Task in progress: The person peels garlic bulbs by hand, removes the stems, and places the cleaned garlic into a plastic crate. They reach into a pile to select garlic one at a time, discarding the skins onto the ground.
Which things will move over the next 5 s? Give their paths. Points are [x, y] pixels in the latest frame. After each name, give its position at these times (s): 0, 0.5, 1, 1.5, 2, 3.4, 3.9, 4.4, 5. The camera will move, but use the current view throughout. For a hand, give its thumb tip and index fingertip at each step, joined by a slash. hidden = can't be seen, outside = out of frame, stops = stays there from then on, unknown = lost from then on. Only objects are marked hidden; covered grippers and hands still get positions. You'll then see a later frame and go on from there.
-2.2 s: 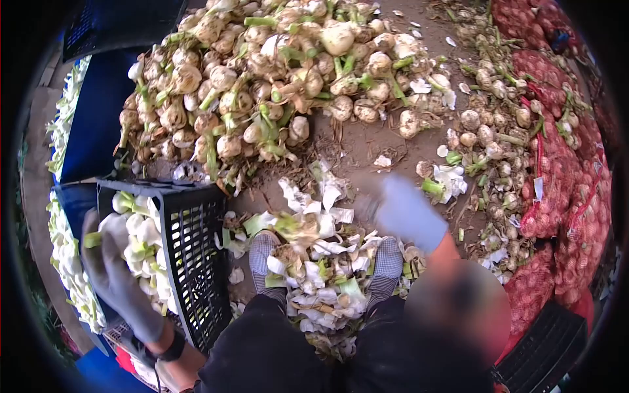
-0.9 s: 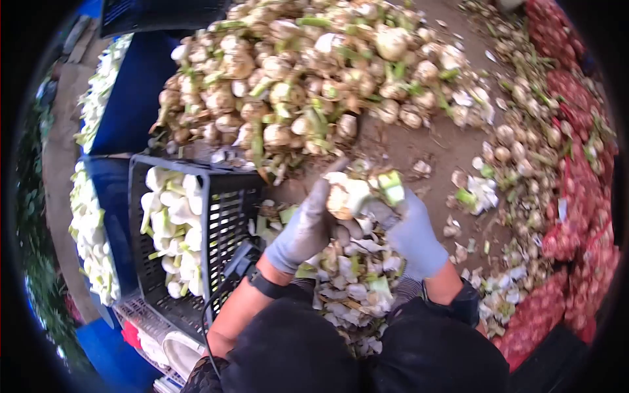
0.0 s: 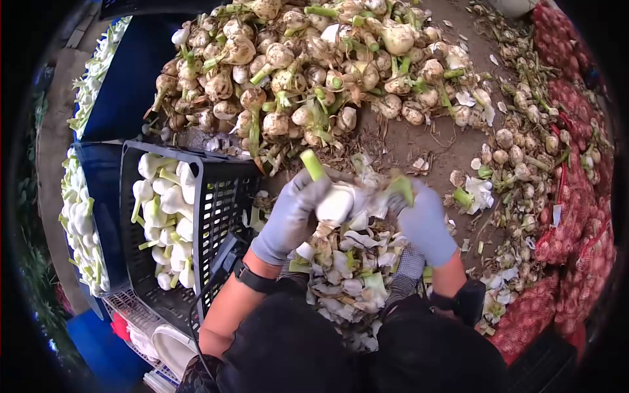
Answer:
garlic bulb: [334, 204] [149, 187] hidden hidden hidden hidden hidden hidden hidden
garlic bulb: [346, 119] [346, 119] [349, 130] [347, 195] [336, 193] [299, 176] hidden hidden hidden
left hand: [328, 181]/[343, 176] [126, 186]/[140, 159] [320, 182]/[323, 166] [353, 209]/[353, 170] [325, 183]/[340, 161] [273, 153]/[294, 149] [103, 78]/[147, 36] [362, 137]/[358, 124] [358, 152]/[356, 145]
right hand: [383, 206]/[378, 197] [398, 251]/[393, 238] [355, 143]/[353, 122] [361, 184]/[356, 190] [357, 199]/[362, 188] [315, 220]/[316, 226] [380, 165]/[369, 142] [400, 130]/[396, 109] [402, 107]/[401, 91]

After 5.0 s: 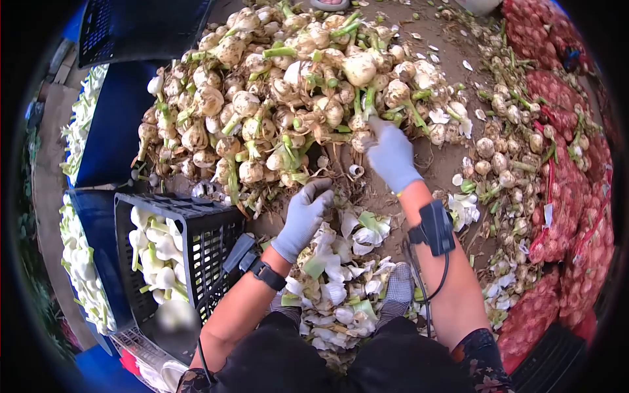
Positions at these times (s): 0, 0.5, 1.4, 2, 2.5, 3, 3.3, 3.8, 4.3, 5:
garlic bulb: [363, 140] [340, 189] [315, 235] [304, 231] [297, 244] [270, 231] hidden hidden hidden hidden
small garlic bulb: hidden [402, 161] [402, 161] [402, 161] [402, 161] [402, 161] [393, 176] [373, 205] [334, 230] [329, 231]
left hand: [331, 193]/[330, 183] [333, 214]/[322, 182] [288, 224]/[322, 217] [303, 225]/[305, 208] [278, 224]/[295, 229] [236, 219]/[254, 209] [169, 260]/[146, 238] [353, 235]/[348, 201] [344, 245]/[339, 211] [341, 248]/[334, 209]
right hand: [371, 138]/[369, 122] [339, 190]/[338, 166] [343, 238]/[342, 229] [325, 248]/[319, 241] [340, 274]/[345, 262] [338, 255]/[335, 239] [405, 171]/[402, 156] [386, 198]/[381, 194] [352, 224]/[345, 235] [340, 223]/[334, 229]

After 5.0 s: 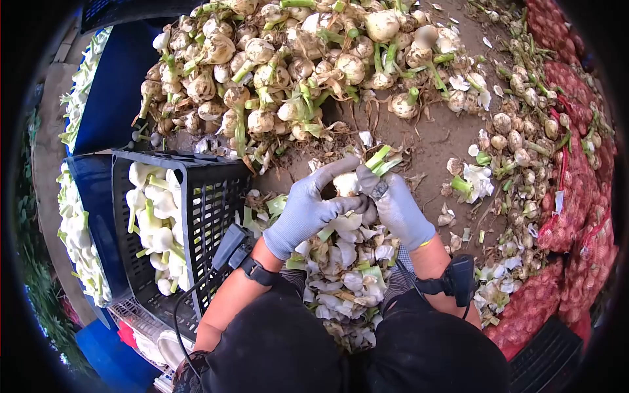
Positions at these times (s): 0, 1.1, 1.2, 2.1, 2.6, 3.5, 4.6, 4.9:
small garlic bulb: [346, 184] [330, 187] [335, 188] hidden hidden hidden hidden hidden
garlic bulb: [403, 104] [403, 104] [403, 104] [389, 116] [351, 172] [337, 176] [299, 177] [315, 176]
left hand: [358, 203]/[351, 160] [349, 196]/[347, 176] [339, 187]/[347, 175] [346, 133]/[331, 95] [368, 195]/[359, 148] [343, 189]/[331, 148] [278, 164]/[305, 159] [295, 165]/[315, 161]
right hand: [359, 175]/[351, 183] [361, 199]/[359, 185] [375, 189]/[376, 177] [395, 114]/[395, 105] [373, 163]/[362, 172] [362, 178]/[352, 172] [354, 255]/[326, 241] [334, 204]/[331, 195]

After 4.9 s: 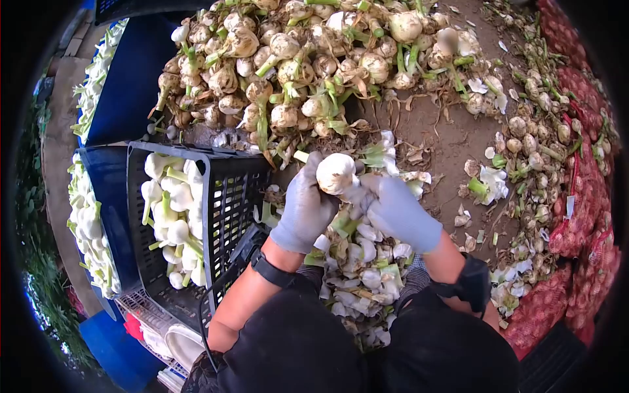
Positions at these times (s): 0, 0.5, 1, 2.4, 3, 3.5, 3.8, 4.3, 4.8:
garlic bulb: [336, 173] [178, 200] [143, 214] stops
long-stemmed garlic bulb: hidden hidden [323, 169] [360, 198] [359, 216] [375, 186] [369, 182] [369, 183] [357, 178]
left hand: [322, 160]/[340, 157] [154, 200]/[139, 177] [335, 180]/[326, 139] [345, 186]/[369, 178] [368, 227]/[362, 200] [378, 207]/[376, 162] [375, 202]/[370, 156] [359, 171]/[382, 161] [364, 190]/[352, 154]
right hand: [358, 200]/[355, 191] [354, 166]/[357, 152] [365, 169]/[358, 152] [378, 202]/[373, 177] [453, 166]/[449, 146] [387, 181]/[382, 196] [389, 181]/[378, 183] [392, 187]/[388, 178] [377, 201]/[372, 188]

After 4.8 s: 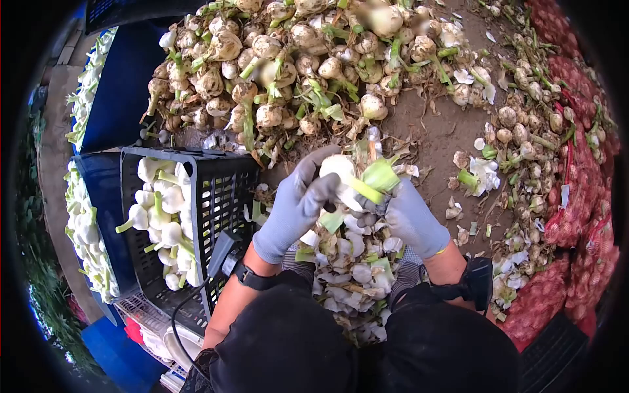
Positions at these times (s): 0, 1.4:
left hand: [344, 184]/[333, 150] [255, 121]/[275, 107]
right hand: [359, 195]/[354, 182] [368, 124]/[359, 118]

